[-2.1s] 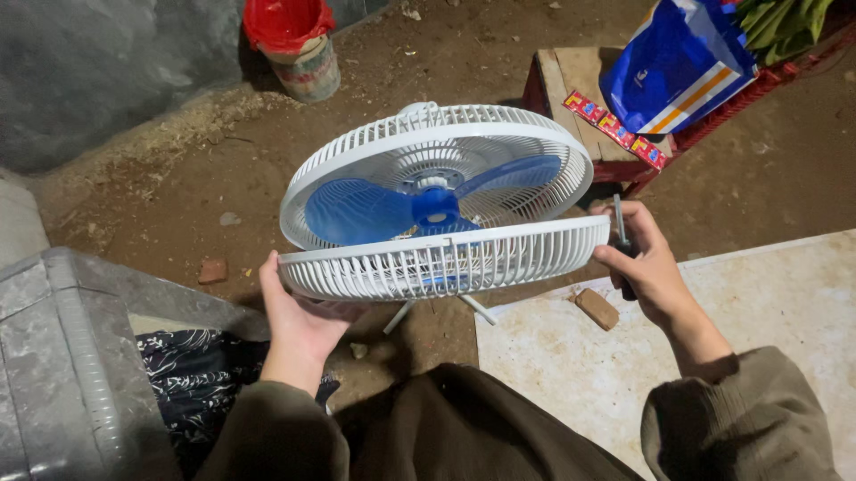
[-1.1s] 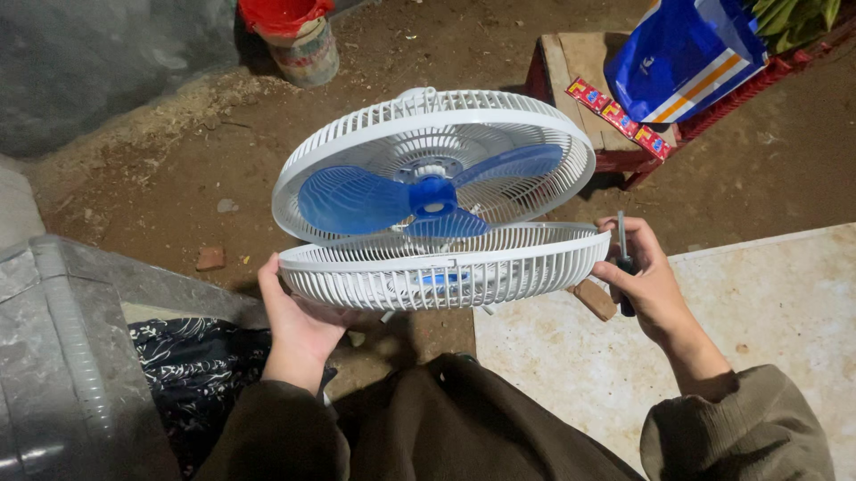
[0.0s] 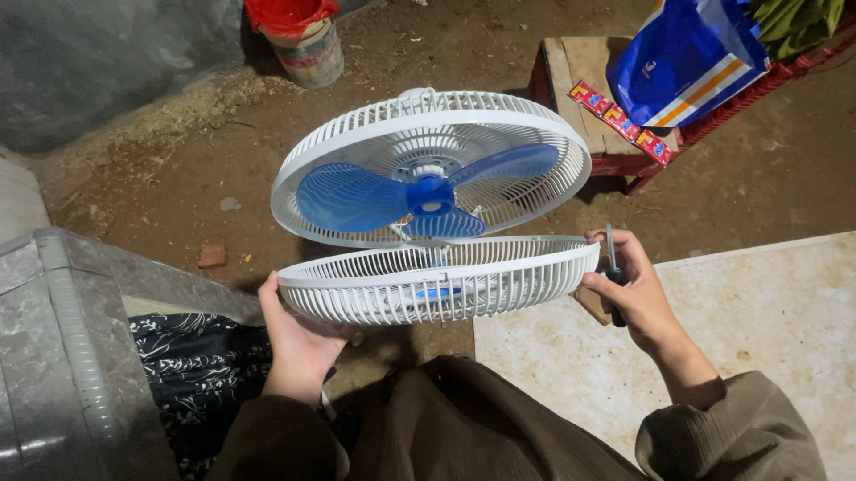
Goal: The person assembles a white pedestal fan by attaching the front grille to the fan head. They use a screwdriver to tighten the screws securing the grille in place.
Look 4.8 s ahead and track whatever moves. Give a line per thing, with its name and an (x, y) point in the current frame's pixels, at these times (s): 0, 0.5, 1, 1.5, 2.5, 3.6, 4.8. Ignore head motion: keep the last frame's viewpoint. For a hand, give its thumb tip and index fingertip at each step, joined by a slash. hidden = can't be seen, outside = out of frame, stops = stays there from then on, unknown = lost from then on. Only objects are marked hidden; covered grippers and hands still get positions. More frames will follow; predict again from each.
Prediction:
white front fan grille with blue cap: (439, 282) (440, 283) (437, 274) (436, 266) (430, 245) (430, 237) (425, 309)
black-handled screwdriver: (614, 277) (615, 274) (612, 265) (608, 268) (605, 252) (596, 243) (610, 304)
left hand: (270, 277)/(321, 266) (271, 276)/(325, 264) (269, 264)/(328, 254) (269, 262)/(324, 256) (263, 242)/(313, 244) (305, 219)/(289, 220) (236, 310)/(280, 302)
right hand: (583, 277)/(594, 241) (585, 275)/(596, 240) (582, 263)/(593, 229) (579, 254)/(599, 223) (583, 235)/(586, 208) (572, 230)/(579, 195) (596, 270)/(595, 258)

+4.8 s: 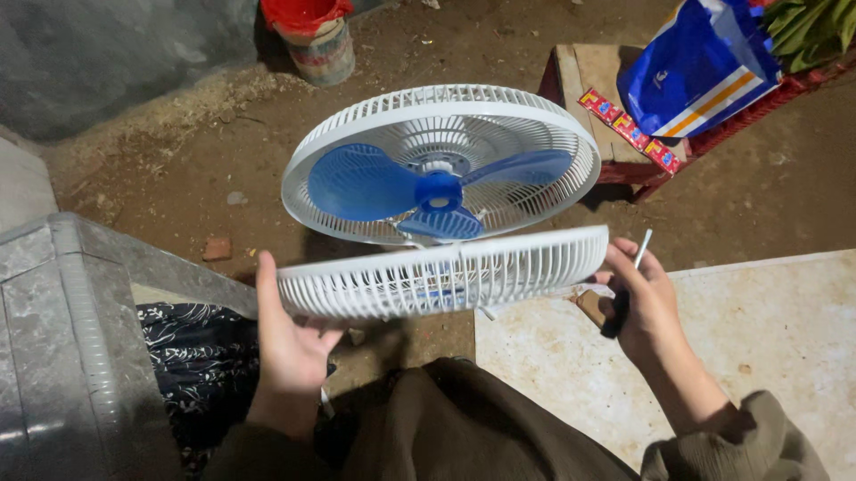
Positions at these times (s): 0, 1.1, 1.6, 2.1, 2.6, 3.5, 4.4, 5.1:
white front fan grille with blue cap: (443, 278) (453, 288) (452, 283) (453, 279) (457, 282) (447, 302) (379, 370) (388, 373)
black-handled screwdriver: (626, 287) (627, 312) (626, 302) (623, 297) (625, 299) (620, 311) hidden hidden
left hand: (260, 261)/(299, 262) (307, 270)/(325, 265) (302, 269)/(325, 265) (304, 266)/(326, 264) (304, 266)/(326, 267) (297, 295)/(322, 286) (264, 438)/(259, 430) (299, 434)/(276, 425)
right hand: (615, 252)/(614, 242) (620, 281)/(613, 264) (619, 270)/(614, 252) (617, 265)/(613, 247) (617, 266)/(611, 248) (605, 280)/(602, 261) (512, 280)/(487, 256) (485, 261)/(465, 232)

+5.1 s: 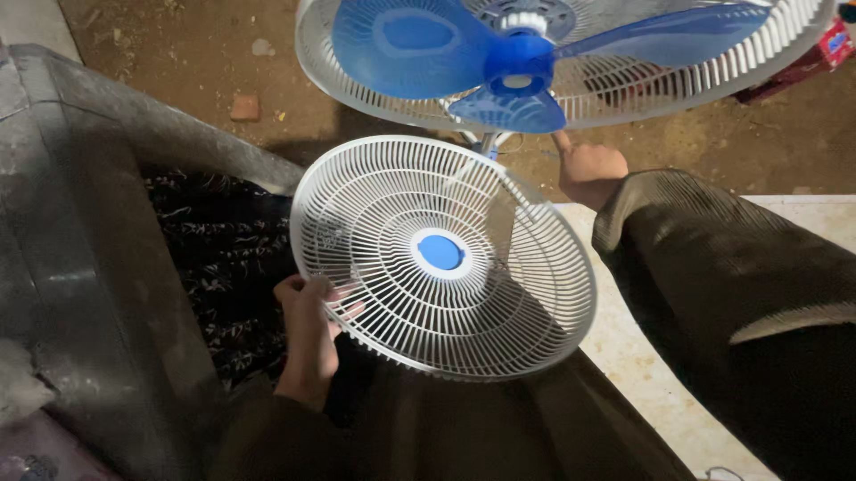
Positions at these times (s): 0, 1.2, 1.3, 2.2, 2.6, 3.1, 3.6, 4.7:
white front fan grille with blue cap: (441, 255) (487, 285) (497, 282) (495, 217) (482, 211) (480, 203) (482, 196) (510, 118)
black-handled screwdriver: hidden (706, 298) (718, 303) (708, 262) (702, 248) (695, 239) (699, 242) (713, 199)
left hand: (337, 292)/(312, 277) (318, 307)/(342, 295) (328, 311)/(357, 292) (316, 183)/(351, 188) (292, 176)/(331, 181) (294, 160)/(331, 172) (290, 133)/(328, 149) outside/(342, 47)
right hand: (572, 162)/(558, 123) (682, 233)/(668, 278) (701, 237)/(673, 275) (720, 197)/(694, 220) (726, 192)/(698, 193) (714, 184)/(688, 185) (714, 188)/(692, 201) (754, 113)/(714, 147)

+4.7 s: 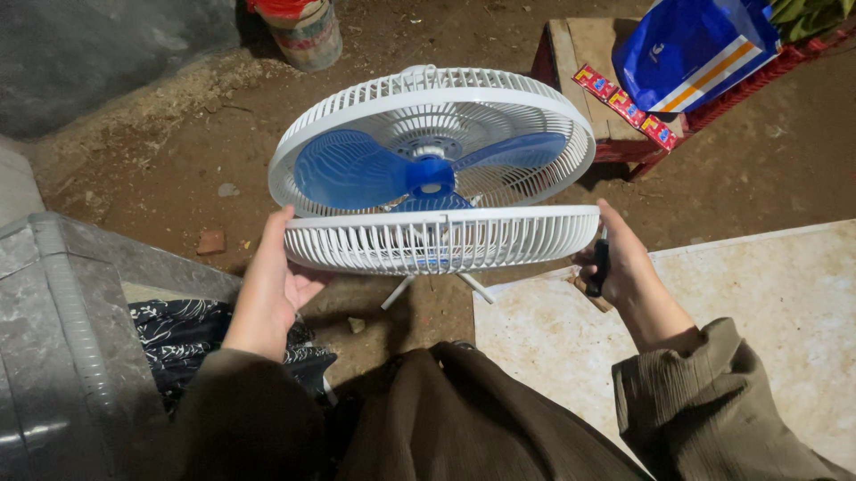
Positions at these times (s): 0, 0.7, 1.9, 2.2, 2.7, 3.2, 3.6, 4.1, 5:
white front fan grille with blue cap: (441, 242) (439, 224) (439, 228) (448, 248) (446, 226) (453, 218) (453, 187) (449, 174) (422, 178)
black-handled screwdriver: (599, 259) (593, 250) (619, 253) (623, 260) (616, 247) (615, 242) (607, 229) (617, 223) (608, 187)
left hand: (283, 208)/(308, 221) (281, 190)/(297, 209) (322, 219)/(320, 207) (323, 220)/(322, 209) (325, 219)/(325, 212) (328, 219)/(328, 215) (331, 220)/(330, 219) (332, 221)/(327, 220) (240, 171)/(271, 139)
right hand: (602, 198)/(587, 223) (601, 188)/(576, 207) (648, 194)/(594, 214) (652, 196)/(608, 216) (635, 180)/(599, 202) (622, 177)/(582, 200) (630, 164)/(582, 187) (591, 196)/(591, 187) (561, 200)/(585, 145)

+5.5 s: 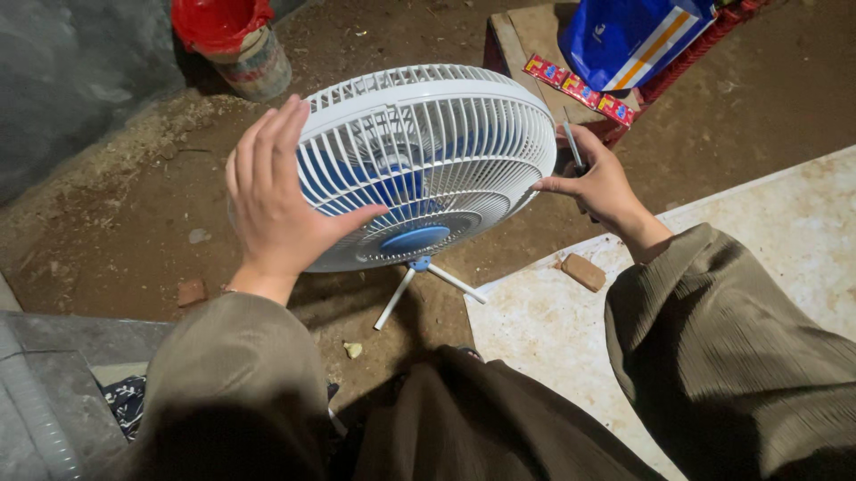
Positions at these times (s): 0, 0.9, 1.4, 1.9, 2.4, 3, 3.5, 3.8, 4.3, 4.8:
white front fan grille with blue cap: (405, 184) (409, 218) (793, 460) (793, 460) (793, 460) (793, 460) (793, 460) (793, 460) (793, 460) (799, 471)
black-handled screwdriver: (578, 163) (575, 187) (541, 174) (603, 346) (656, 424) (725, 442) outside outside outside outside
left hand: (389, 214)/(305, 110) (397, 175)/(331, 116) (394, 275)/(384, 221) (414, 328)/(409, 304) (452, 393)/(454, 381) (551, 354)/(552, 346) (659, 374)/(654, 361) (679, 372)/(675, 361) (688, 382)/(684, 361) (704, 410)/(684, 390)
right hand: (535, 186)/(550, 129) (536, 203)/(552, 141) (519, 172)/(520, 166) (578, 334)/(575, 338) (628, 409)/(627, 418) (705, 418)/(695, 403) outside outside outside outside

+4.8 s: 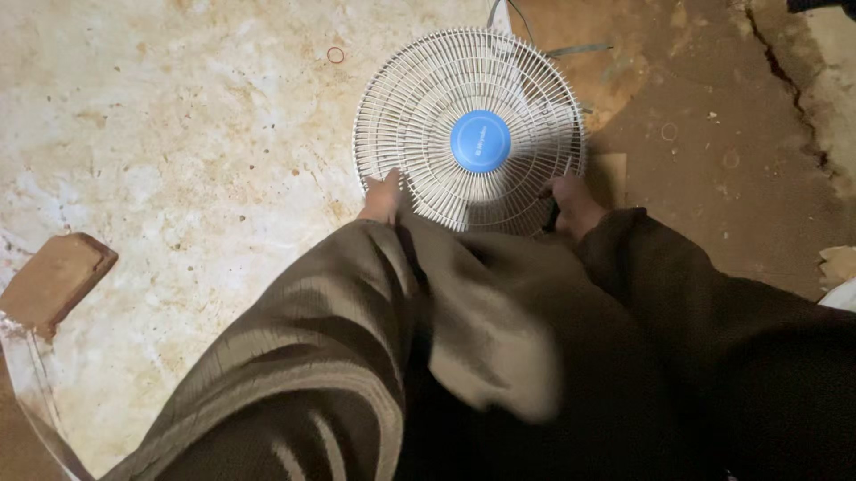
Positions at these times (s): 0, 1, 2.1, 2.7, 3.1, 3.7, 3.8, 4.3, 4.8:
white front fan grille with blue cap: (473, 138) (432, 118) hidden hidden hidden hidden hidden hidden hidden
black-handled screwdriver: (556, 207) (579, 149) outside hidden hidden hidden hidden hidden hidden
left hand: (398, 165)/(375, 169) (331, 135)/(236, 115) outside unknown
right hand: (541, 188)/(538, 175) (568, 145)/(578, 91) outside unknown

